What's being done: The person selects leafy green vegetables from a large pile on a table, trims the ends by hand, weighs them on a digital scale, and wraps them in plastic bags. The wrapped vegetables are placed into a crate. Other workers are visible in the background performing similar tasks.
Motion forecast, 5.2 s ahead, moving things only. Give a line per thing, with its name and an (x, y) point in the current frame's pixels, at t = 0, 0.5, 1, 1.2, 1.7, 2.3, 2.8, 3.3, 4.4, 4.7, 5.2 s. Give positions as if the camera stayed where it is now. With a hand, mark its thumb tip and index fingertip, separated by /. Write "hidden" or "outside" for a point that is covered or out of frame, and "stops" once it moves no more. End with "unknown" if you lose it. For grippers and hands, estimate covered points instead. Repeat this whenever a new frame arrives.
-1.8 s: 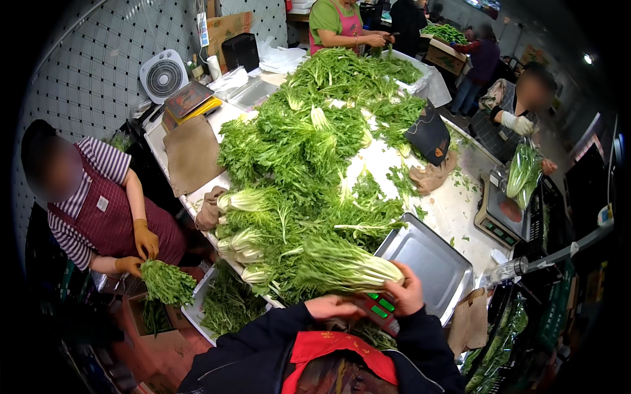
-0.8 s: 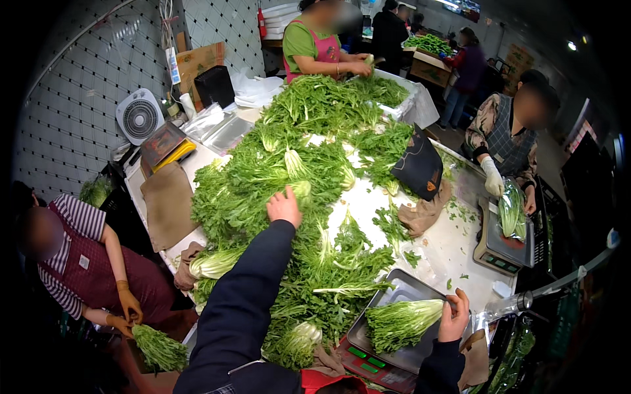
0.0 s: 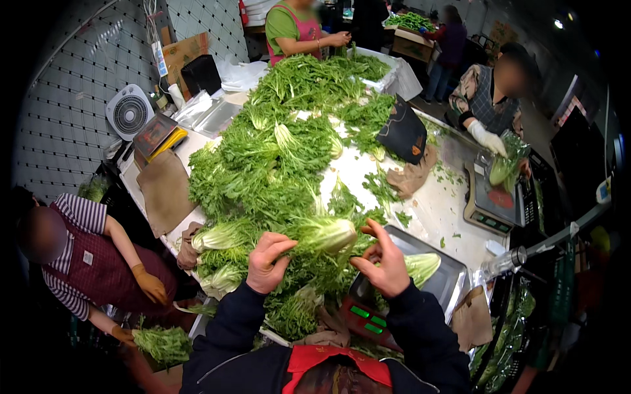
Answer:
leafy endive head: (315, 236) (313, 251) (282, 278) (280, 280) (278, 289) (263, 285) (325, 258) (341, 246) (314, 299) stops
left hand: (286, 256)/(293, 245) (318, 312)/(311, 311) (300, 296)/(313, 288) (299, 296)/(313, 289) (301, 305)/(310, 292) (293, 303)/(290, 287) (296, 303)/(295, 291) (319, 308)/(318, 294) (328, 323)/(321, 284) (328, 305)/(320, 281) (338, 319)/(338, 308)
right hand: (355, 261)/(367, 228) (353, 270)/(353, 262) (317, 308)/(321, 285) (317, 308)/(322, 286) (327, 307)/(321, 285) (328, 310)/(327, 278) (345, 286)/(332, 286) (359, 278)/(343, 276) (333, 314)/(326, 292) (323, 322)/(324, 287) (318, 304)/(332, 305)

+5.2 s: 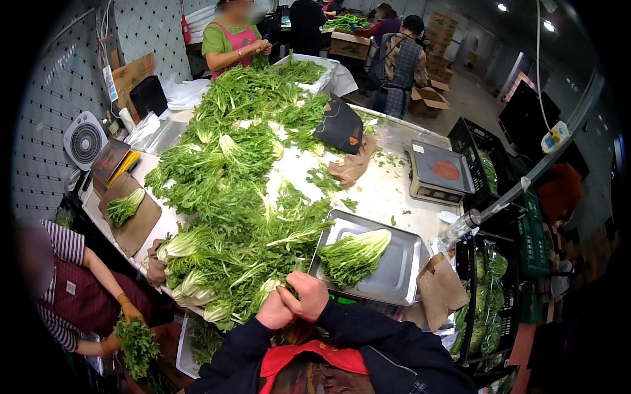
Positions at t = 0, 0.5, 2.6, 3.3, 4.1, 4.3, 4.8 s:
leafy endive head: (271, 288) (270, 285) (249, 283) (253, 278) (277, 257) (273, 254) (267, 251)
brown wiping cloth: hidden hidden (268, 290) (288, 309) (304, 330) (314, 331) (313, 324)
left hand: (303, 305)/(301, 295) (283, 311)/(283, 309) (260, 293)/(264, 288) (252, 286)/(260, 282) (276, 265)/(284, 265) (274, 264)/(280, 262) (261, 259)/(274, 260)
right hand: (278, 289)/(292, 288) (277, 290)/(286, 304) (280, 306)/(284, 303) (294, 327)/(295, 324) (290, 304)/(295, 300) (301, 292)/(306, 290) (303, 291)/(308, 288)

